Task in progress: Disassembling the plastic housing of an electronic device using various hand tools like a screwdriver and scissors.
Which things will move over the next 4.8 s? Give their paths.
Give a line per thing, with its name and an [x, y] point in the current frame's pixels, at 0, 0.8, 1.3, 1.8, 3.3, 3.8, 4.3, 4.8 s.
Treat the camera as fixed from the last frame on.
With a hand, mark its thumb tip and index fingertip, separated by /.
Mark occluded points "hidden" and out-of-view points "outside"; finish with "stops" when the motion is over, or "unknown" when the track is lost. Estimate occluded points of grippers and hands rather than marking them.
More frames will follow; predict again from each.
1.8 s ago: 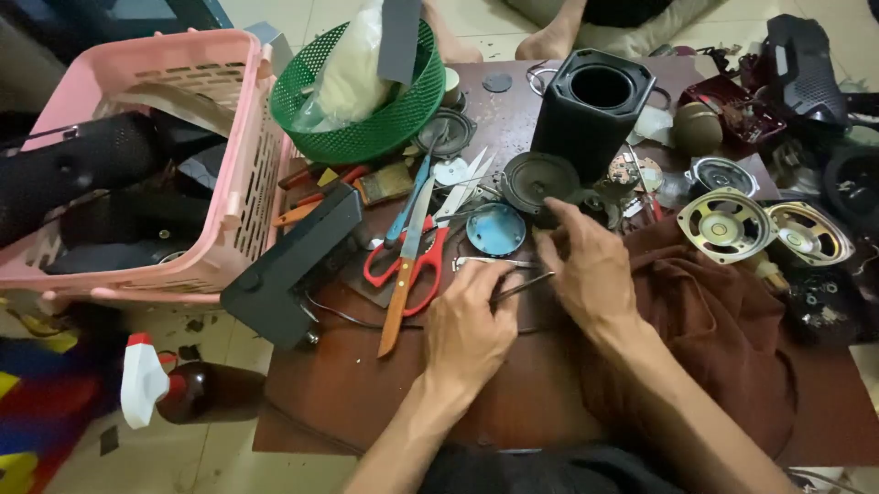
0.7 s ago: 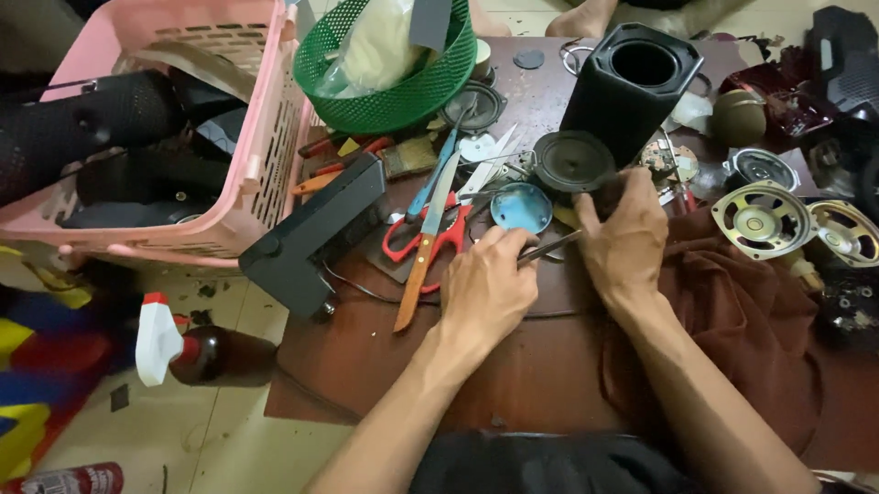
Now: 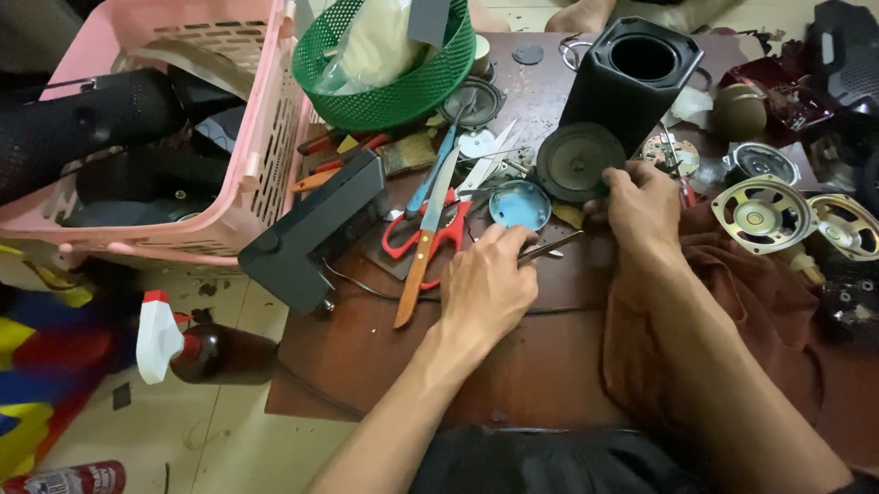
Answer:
black L-shaped speaker housing: [313, 231] [336, 205] [368, 192] [475, 214] [643, 246] [646, 243] [639, 241] [632, 239]
wooden-handled knife: [426, 237] [426, 237] [495, 227] [563, 189] [566, 168] stops
red-handled scissors: [442, 217] [442, 217] [442, 217] [442, 217] [442, 217] [439, 169] [431, 155] [431, 155]
black tweezers: [552, 244] [316, 199] [352, 218] [456, 238] [516, 162] stops
small dark speaker frame: [627, 178] [653, 183] [653, 183] [653, 183] hidden hidden hidden hidden
gray square metal plate: [387, 252] [387, 252] [387, 252] [387, 252] [387, 252] [387, 252] [425, 229] [422, 233]
left hand: [521, 265]/[537, 242] [343, 239]/[289, 205] [377, 209]/[323, 217] [473, 229]/[430, 233] [478, 224]/[431, 194] [430, 192]/[428, 155] [428, 250]/[403, 223] [446, 216]/[439, 194]
right hand: [608, 172]/[605, 172] [528, 215]/[546, 168] [520, 274]/[514, 238] [706, 208]/[617, 201] [683, 220]/[647, 231] [687, 227]/[653, 233] [679, 218]/[645, 227] [673, 217]/[642, 230]

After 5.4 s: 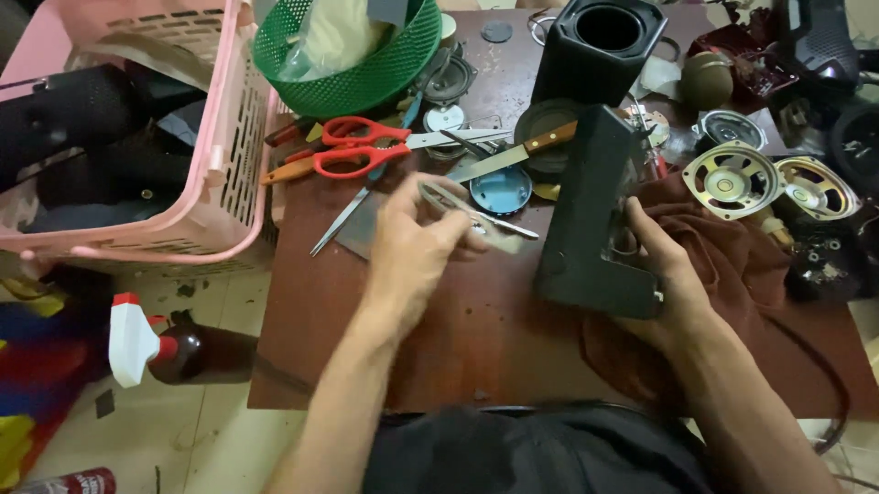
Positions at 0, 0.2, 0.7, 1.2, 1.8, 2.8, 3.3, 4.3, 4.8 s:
black L-shaped speaker housing: [593, 220] [595, 218] [586, 218] [583, 235] [610, 234] [606, 231] [613, 239] [604, 240] [608, 248]
flat metal pry tool: [450, 203] [492, 223] [513, 260] [515, 212] [548, 239] [550, 239] [554, 248] [561, 252] [565, 254]
left hand: [462, 224]/[466, 196] [486, 233]/[491, 218] [500, 269]/[507, 259] [502, 222]/[507, 239] [529, 244]/[525, 279] [523, 270]/[520, 268] [539, 253]/[531, 273] [552, 257]/[543, 278] [557, 260]/[559, 277]
right hand: [636, 185]/[603, 218] [633, 190]/[590, 215] [616, 187]/[585, 213] [613, 210]/[590, 209] [643, 186]/[623, 186] [629, 175]/[619, 185] [640, 192]/[613, 191] [599, 207]/[594, 215] [639, 194]/[608, 205]

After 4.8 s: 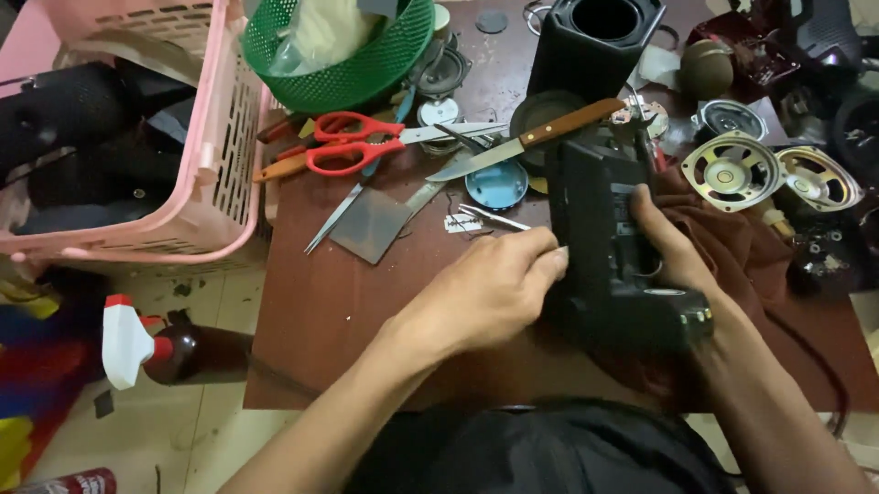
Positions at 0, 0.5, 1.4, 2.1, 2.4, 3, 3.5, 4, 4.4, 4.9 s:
black L-shaped speaker housing: [607, 244] [633, 249] [539, 238] [560, 249] [542, 241] [559, 247] [567, 240] [565, 240] [546, 244] [595, 257]
flat metal pry tool: [563, 251] [599, 246] hidden hidden hidden [460, 251] [483, 252] [481, 256] [446, 223] hidden
left hand: [554, 257]/[557, 274] [592, 260]/[578, 276] [499, 273]/[499, 276] [526, 270]/[528, 280] [516, 296]/[512, 294] [446, 262]/[451, 275] [466, 254]/[467, 283] [464, 255]/[464, 284] [438, 238]/[440, 225] [493, 247]/[504, 217]
right hand: [639, 189]/[607, 200] [672, 183]/[609, 191] [493, 232]/[584, 217] [511, 246]/[570, 233] [517, 266]/[588, 217] [573, 303]/[581, 199] [576, 297]/[587, 197] [575, 297]/[585, 198] [534, 294]/[564, 202] [785, 213]/[797, 232]

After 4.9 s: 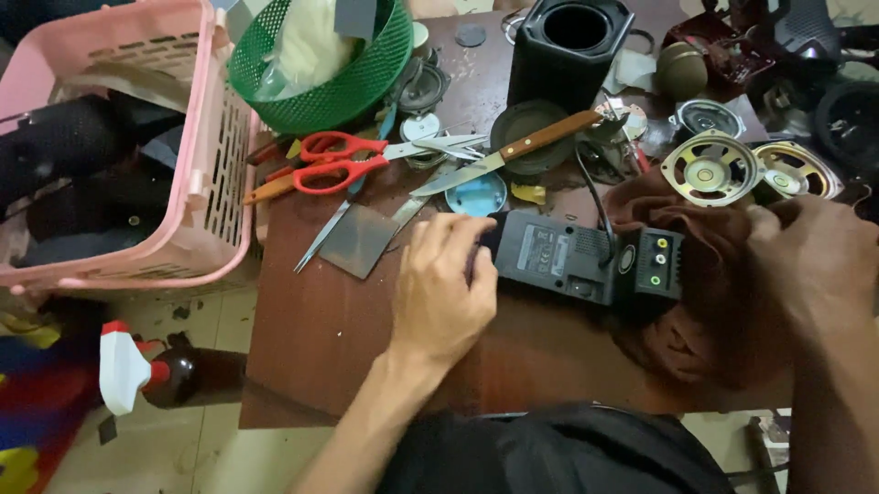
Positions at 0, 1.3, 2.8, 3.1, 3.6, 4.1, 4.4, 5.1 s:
black L-shaped speaker housing: [577, 261] [596, 267] [550, 235] [559, 219] [559, 230] [541, 253] [543, 257] [557, 229]
gold square-framed speaker driver: [709, 169] [510, 226] [411, 181] stops
flathead screwdriver: hidden [487, 220] [423, 270] [429, 261] [432, 272] [434, 280] [443, 288] [489, 277]
left hand: [480, 255]/[490, 226] [487, 247]/[496, 233] [414, 284]/[423, 265] [420, 279]/[432, 256] [420, 287]/[436, 264] [404, 287]/[408, 281] [438, 301]/[446, 283] [478, 273]/[500, 294]
right hand: [767, 211]/[781, 229] [485, 301]/[493, 281] [511, 276]/[550, 187] [528, 271]/[568, 176] [524, 284]/[558, 185] [519, 304]/[532, 209] [516, 311]/[525, 214] [519, 280]/[560, 179]

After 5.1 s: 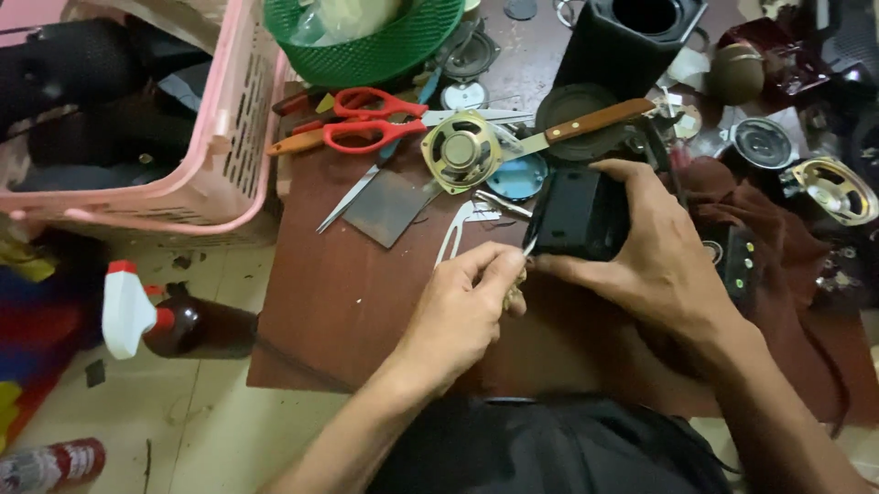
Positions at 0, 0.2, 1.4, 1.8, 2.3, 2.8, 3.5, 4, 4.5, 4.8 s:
black L-shaped speaker housing: [593, 220] [584, 226] [557, 255] [550, 254] [546, 251] [536, 282] [518, 294] [555, 253] [594, 261] [585, 221]
flathead screwdriver: [522, 263] [497, 248] [477, 228] [486, 224] [497, 221] [457, 271] [406, 297] [381, 225] [475, 214] [471, 231]
left hand: [512, 258]/[530, 281] [489, 260]/[497, 246] [470, 233]/[471, 217] [478, 232]/[473, 223] [479, 224]/[465, 220] [457, 275]/[455, 280] [400, 282]/[383, 330] [375, 243]/[359, 243] [472, 219]/[465, 223] [492, 240]/[486, 234]
right hand: [550, 269]/[604, 168] [551, 275]/[595, 173] [528, 305]/[543, 201] [526, 301]/[536, 200] [520, 298]/[533, 201] [518, 327]/[504, 232] [502, 345]/[482, 242] [545, 304]/[535, 204] [536, 294]/[574, 194] [577, 281]/[634, 211]

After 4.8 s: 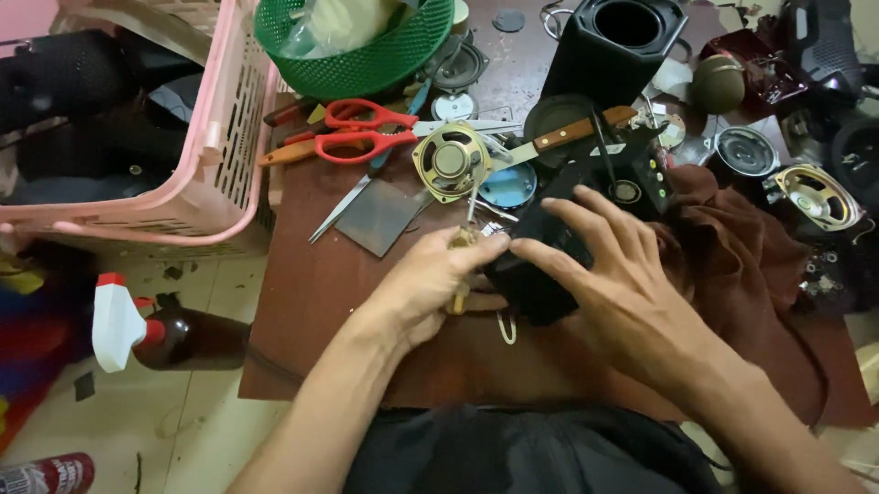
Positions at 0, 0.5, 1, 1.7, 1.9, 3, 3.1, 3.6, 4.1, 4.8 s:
black L-shaped speaker housing: [577, 226] [616, 224] [585, 188] [579, 156] [571, 160] [533, 162] [541, 161] [577, 146] [598, 146] [596, 184]
flathead screwdriver: [466, 236] [498, 248] [519, 246] [498, 245] [527, 252] [509, 272] [495, 275] [488, 271] [488, 249] [523, 269]
left hand: [486, 245]/[480, 240] [549, 286]/[542, 267] [572, 292]/[560, 271] [525, 262]/[498, 274] [503, 260]/[497, 265] [477, 295]/[479, 286] [489, 286]/[483, 285] [483, 285]/[493, 274] [549, 273]/[513, 254] [579, 300]/[549, 292]
right hand: [570, 284]/[624, 216] [575, 278]/[583, 272] [574, 245]/[562, 237] [577, 238]/[609, 161] [564, 245]/[607, 171] [519, 239]/[586, 172] [527, 234]/[601, 170] [539, 213]/[624, 177] [548, 213]/[646, 183] [573, 267]/[575, 271]

